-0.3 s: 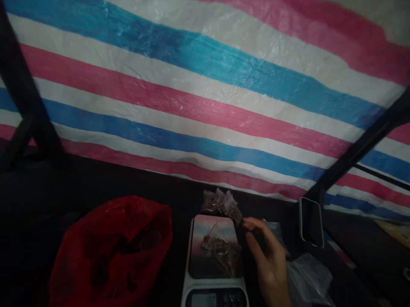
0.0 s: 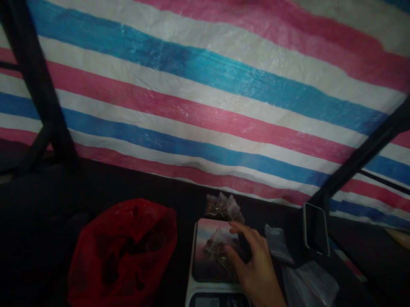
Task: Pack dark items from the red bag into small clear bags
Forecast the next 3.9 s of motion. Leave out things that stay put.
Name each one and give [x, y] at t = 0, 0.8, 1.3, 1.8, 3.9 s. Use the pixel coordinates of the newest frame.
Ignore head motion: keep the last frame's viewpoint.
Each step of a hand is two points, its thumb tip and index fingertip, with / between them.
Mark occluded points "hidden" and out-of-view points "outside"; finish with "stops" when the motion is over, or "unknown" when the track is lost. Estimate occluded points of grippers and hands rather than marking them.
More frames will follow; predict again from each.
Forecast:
filled small clear bag: [220, 252] [213, 242] [219, 263] [212, 254] [250, 229]
right hand: [229, 243]/[230, 226] [222, 241]/[227, 218] [237, 239]/[228, 247] [226, 236]/[220, 245] [170, 249]/[171, 237]

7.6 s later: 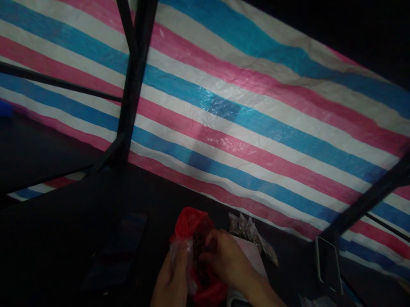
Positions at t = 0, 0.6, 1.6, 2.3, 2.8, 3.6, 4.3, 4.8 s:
small clear zip bag: [184, 260] [177, 251] [187, 243] [198, 253] [186, 254] [179, 255] [173, 250] [167, 241]
small clear scoop cup: [206, 249] [203, 242] [212, 238] [208, 244] [202, 238] [198, 234] [200, 241] [192, 234]
left hand: [182, 244]/[184, 244] [181, 229]/[183, 236] [195, 228]/[189, 228] [197, 251]/[195, 234] [200, 243]/[193, 237] [184, 250]/[180, 248] [186, 243]/[177, 240] [183, 236]/[177, 235]
right hand: [207, 258]/[205, 248] [214, 254]/[195, 242] [211, 252]/[209, 234] [219, 252]/[188, 244] [209, 240]/[185, 230] [207, 237]/[192, 233] [202, 251]/[193, 240] [194, 243]/[186, 230]

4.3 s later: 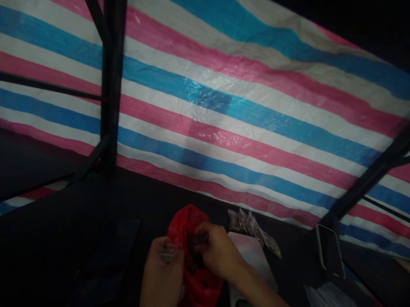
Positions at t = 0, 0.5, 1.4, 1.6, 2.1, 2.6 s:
small clear zip bag: [169, 255] [162, 246] [175, 247] [179, 250] [174, 250] [171, 257]
small clear scoop cup: [198, 241] [189, 235] [197, 236] [188, 239] [190, 229] [194, 236]
left hand: [182, 247]/[173, 243] [177, 239]/[172, 238] [181, 239]/[181, 234] [183, 240]/[186, 233] [184, 239]/[179, 231] [178, 246]/[173, 244]
right hand: [202, 252]/[191, 242] [192, 244]/[182, 232] [200, 249]/[194, 230] [198, 248]/[180, 239] [196, 231]/[177, 225] [205, 240]/[190, 237]

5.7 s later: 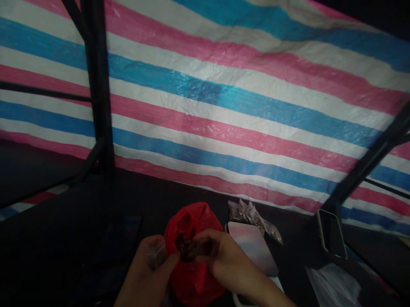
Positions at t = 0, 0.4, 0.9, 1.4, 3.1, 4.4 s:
small clear zip bag: hidden [160, 247] [181, 246] [183, 246] [154, 263] [178, 254]
small clear scoop cup: [195, 249] [200, 241] [190, 237] [190, 237] [199, 245] [197, 236]
right hand: [196, 266]/[188, 247] [199, 256]/[195, 236] [198, 244]/[177, 234] [203, 241]/[171, 229] [202, 256]/[193, 243] [201, 247]/[189, 228]

